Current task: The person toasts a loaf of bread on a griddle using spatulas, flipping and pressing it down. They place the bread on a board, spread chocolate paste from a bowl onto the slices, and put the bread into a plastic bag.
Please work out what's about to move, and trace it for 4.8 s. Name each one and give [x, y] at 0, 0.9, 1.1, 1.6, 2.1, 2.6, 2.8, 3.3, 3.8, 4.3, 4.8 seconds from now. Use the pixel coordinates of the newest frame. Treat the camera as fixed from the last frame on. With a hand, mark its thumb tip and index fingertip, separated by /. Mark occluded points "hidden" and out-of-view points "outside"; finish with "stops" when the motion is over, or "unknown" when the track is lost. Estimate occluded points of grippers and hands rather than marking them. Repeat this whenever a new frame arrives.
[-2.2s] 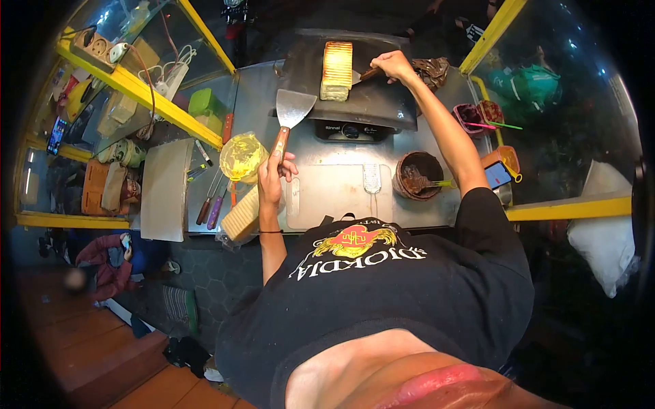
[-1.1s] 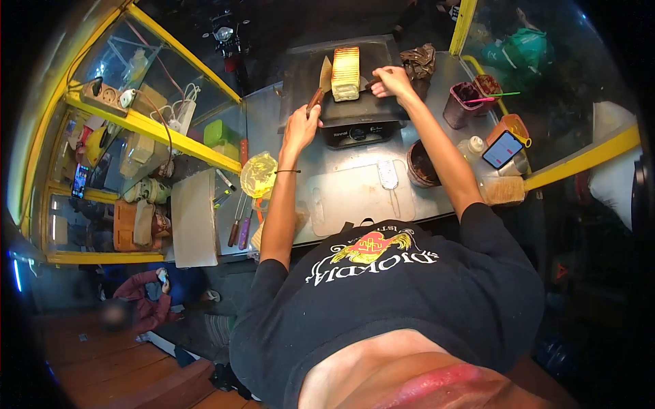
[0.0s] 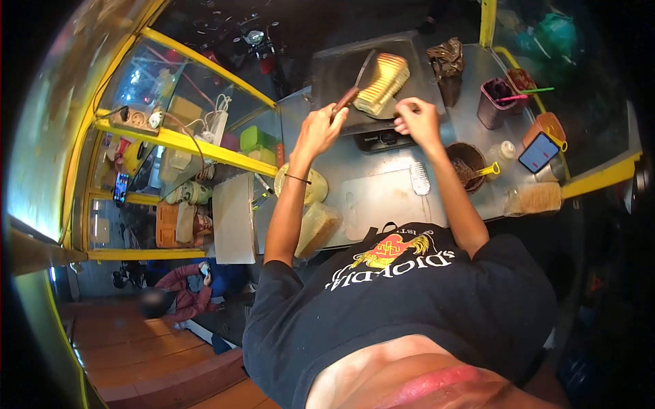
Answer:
toasted ridged bread loaf: [382, 84] [359, 67] [363, 68] [369, 74] stops
metal spatula with orange-brown wooden handle: [355, 88] [333, 98] [347, 91] [343, 124] stops
metal spatula with dark wooden handle: [394, 108] [399, 43] [392, 64] [411, 104] stops
yellow-handled chocolate spreader: [483, 172] [483, 172] [483, 172] [478, 172] [474, 172] [477, 173] [486, 162] [378, 88] [401, 131] [481, 173] [481, 173]
pale untoasted ridged bread loaf: [317, 229] [317, 229] [317, 229] [317, 229] [317, 229] [317, 229] [317, 229] [317, 229] [317, 229] [249, 242] [242, 243]
left hand: [345, 109]/[337, 113] [331, 114]/[339, 122] [348, 107]/[351, 116] [342, 152]/[357, 151] [359, 208]/[368, 209] [351, 237]/[360, 239] [346, 226]/[355, 227] [324, 218]/[329, 216] [328, 206]/[332, 203] [318, 234]/[300, 212] [313, 244]/[298, 217]
right hand: [398, 104]/[398, 105] [407, 58]/[404, 52] [405, 80]/[401, 73] [441, 124]/[441, 114] [480, 172]/[483, 165] [471, 178]/[482, 177] [482, 175]/[492, 176] [395, 101]/[391, 93] [409, 138]/[409, 132] [473, 160]/[485, 158] [338, 211]/[334, 209]

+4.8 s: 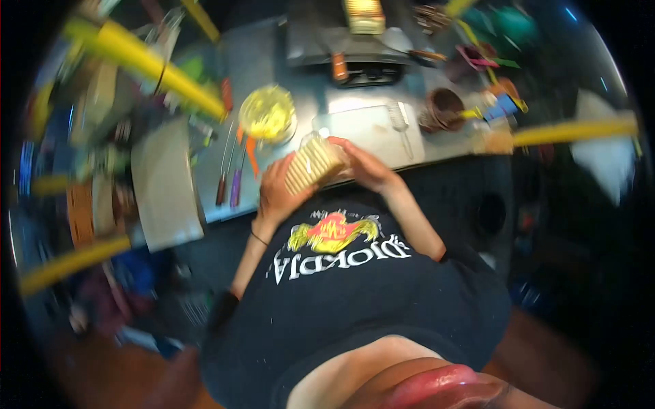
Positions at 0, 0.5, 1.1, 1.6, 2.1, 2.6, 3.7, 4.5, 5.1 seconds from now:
pale untoasted ridged bread loaf: [312, 166] [363, 130] [386, 137] [355, 142] [362, 134] [380, 134] [368, 133] stops
clear plastic bread wrapper: [314, 163] [365, 133] [399, 144] [420, 202] [566, 186] [634, 232] [630, 176] [617, 175] [614, 169]
large white plastic bag: [604, 145] [604, 145] [604, 145] [604, 145] [604, 145] [604, 145] [619, 167] [617, 161] [614, 160]
left hand: [314, 183]/[292, 150] [369, 157]/[350, 104] [393, 140]/[396, 114] [351, 142]/[372, 142] [378, 121]/[361, 107] [409, 102]/[402, 98] [617, 170]/[608, 157] [624, 173]/[616, 169] [624, 177]/[617, 177]
right hand: [347, 140]/[333, 140] [383, 138]/[384, 121] [384, 149]/[392, 111] [421, 183]/[421, 169] [578, 190]/[582, 185] unknown

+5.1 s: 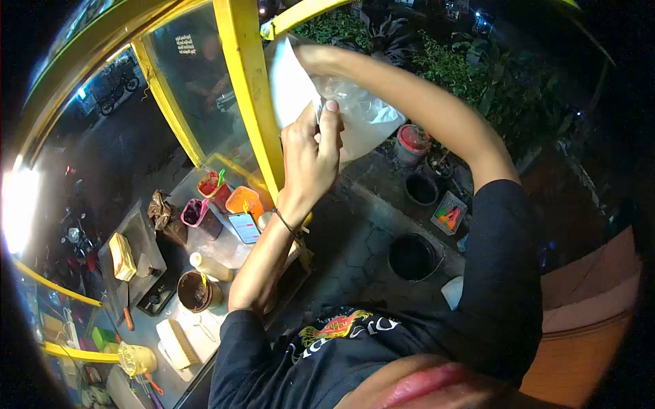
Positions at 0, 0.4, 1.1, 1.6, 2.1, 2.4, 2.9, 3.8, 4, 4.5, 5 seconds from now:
toasted ridged bread loaf: [122, 257] [122, 257] [122, 257] [122, 257] [122, 257] [122, 257] [122, 257] [112, 268] stops
metal spatula with orange-brown wooden handle: [126, 307] [126, 307] [126, 307] [126, 307] [126, 307] [126, 307] [126, 307] [104, 282] [102, 285] [103, 278] [97, 292]
metal spatula with dark wooden handle: [147, 268] [147, 268] [147, 268] [147, 268] [147, 268] [147, 268] [147, 268] [117, 279] [124, 276] stops
large white plastic bag: [330, 102] [339, 113] [339, 109] [338, 112] [349, 143] stops
left hand: [331, 100]/[334, 125] [345, 95]/[350, 124] [300, 145]/[327, 130] [325, 169]/[331, 161] outside outside/[343, 408] [129, 329]/[144, 323] [101, 294]/[105, 299] [98, 299]/[103, 305] [102, 293]/[103, 295] [94, 309]/[101, 317]
right hand: [272, 81]/[267, 74] [276, 81]/[276, 79] [288, 69]/[290, 72] [295, 77]/[290, 74] [388, 78]/[360, 45] [368, 256]/[347, 249] [148, 284]/[149, 267] [117, 294]/[116, 289] [122, 284]/[121, 279] stops

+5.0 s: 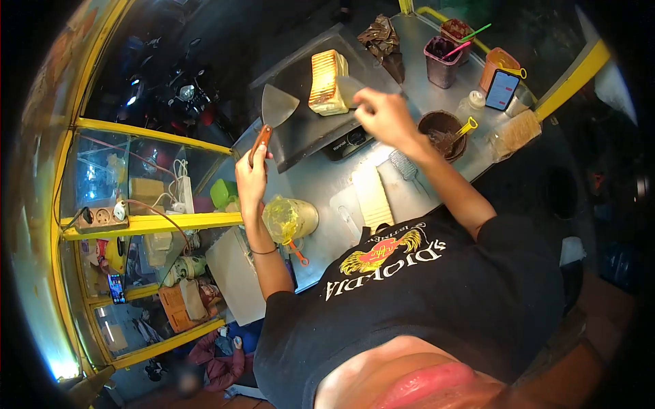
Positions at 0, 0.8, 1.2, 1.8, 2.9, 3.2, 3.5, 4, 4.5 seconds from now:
toasted ridged bread loaf: [329, 82] [302, 92] [311, 86] stops
metal spatula with orange-brown wooden handle: [271, 120] [271, 114] [277, 100] [279, 102] [282, 103] stops
metal spatula with dark wooden handle: [355, 96] [347, 78] [349, 81] [350, 82] [351, 84] [353, 84] [352, 84] [352, 82] [347, 87]
left hand: [263, 143]/[272, 157] [267, 127]/[274, 138] [273, 117]/[274, 127] [273, 120]/[274, 131] [278, 119]/[277, 129] [276, 121]/[276, 131] [275, 121]/[276, 132] [274, 122]/[276, 132] [277, 125]/[281, 135]
right hand: [359, 103]/[359, 97] [361, 64]/[356, 65] [363, 69]/[359, 72] [367, 73]/[362, 75] [364, 75]/[361, 77] [367, 74]/[363, 77] [365, 75]/[361, 77] stops

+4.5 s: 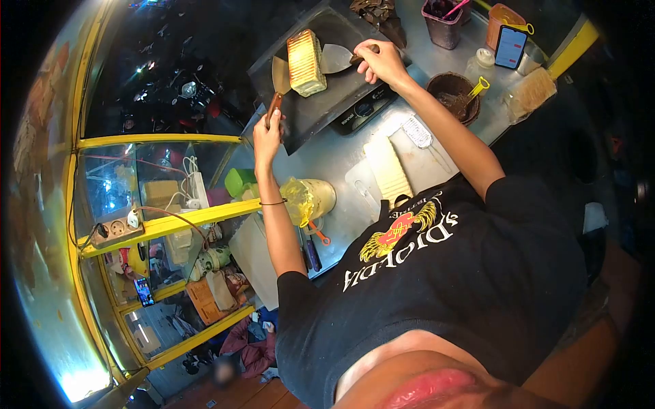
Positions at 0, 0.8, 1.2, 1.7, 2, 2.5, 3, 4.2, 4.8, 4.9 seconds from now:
toasted ridged bread loaf: [305, 62] [300, 62] [304, 48] [301, 72] [290, 53] [308, 71] [303, 48] [295, 74] [284, 77] [284, 77]
metal spatula with orange-brown wooden handle: [278, 89] [278, 86] [289, 68] [288, 137] [306, 170] [304, 150] [306, 173] [281, 134] [270, 97] [265, 99]
metal spatula with dark wooden handle: [344, 58] [326, 54] [328, 40] [327, 61] [311, 40] [338, 58] [331, 35] [359, 47] [310, 85] [313, 87]
left hand: [277, 107]/[284, 117] [275, 100]/[279, 111] [297, 80]/[293, 88] [294, 157]/[309, 161] [307, 203]/[323, 196] [308, 179]/[325, 174] [312, 205]/[328, 198] [288, 152]/[303, 155] [274, 113]/[275, 118] [264, 116]/[273, 121]
right hand: [358, 46]/[354, 50] [320, 37]/[327, 39] [319, 22]/[330, 26] [319, 42]/[327, 46] [310, 26]/[317, 20] [329, 37]/[336, 40] [323, 20]/[334, 21] [365, 21]/[369, 25] [317, 96]/[320, 92] [324, 99]/[328, 95]

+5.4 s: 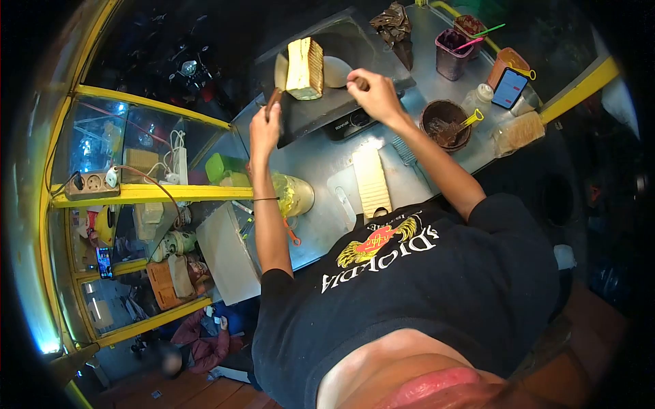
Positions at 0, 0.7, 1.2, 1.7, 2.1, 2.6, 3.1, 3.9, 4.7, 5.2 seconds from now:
toasted ridged bread loaf: [304, 69] [314, 70] [278, 104] [285, 95] [295, 73] [285, 81] [285, 81] [287, 75] [315, 56] [326, 68]
metal spatula with orange-brown wooden handle: [278, 86] [305, 98] [283, 127] [277, 117] [282, 97] [274, 108] [284, 131] [267, 104] [308, 80] [328, 91]
metal spatula with dark wooden handle: [343, 75] [352, 69] [319, 81] [353, 78] [328, 65] [319, 69] [318, 22] [308, 50] [357, 48] [345, 42]
left hand: [277, 102]/[276, 109] [311, 117]/[308, 125] [290, 142]/[291, 151] [281, 131]/[283, 138] [287, 116]/[287, 124] [277, 126]/[280, 133] [287, 152]/[299, 159] [270, 114]/[275, 125] [311, 90]/[309, 97] [336, 99]/[335, 111]
right hand: [350, 82]/[351, 76] [354, 80]/[353, 72] [328, 85]/[326, 77] [366, 57]/[366, 62] [330, 54]/[330, 56] [327, 65]/[326, 61] [330, 20]/[327, 18] [323, 55]/[324, 48] [362, 26]/[361, 31] [350, 46]/[347, 41]

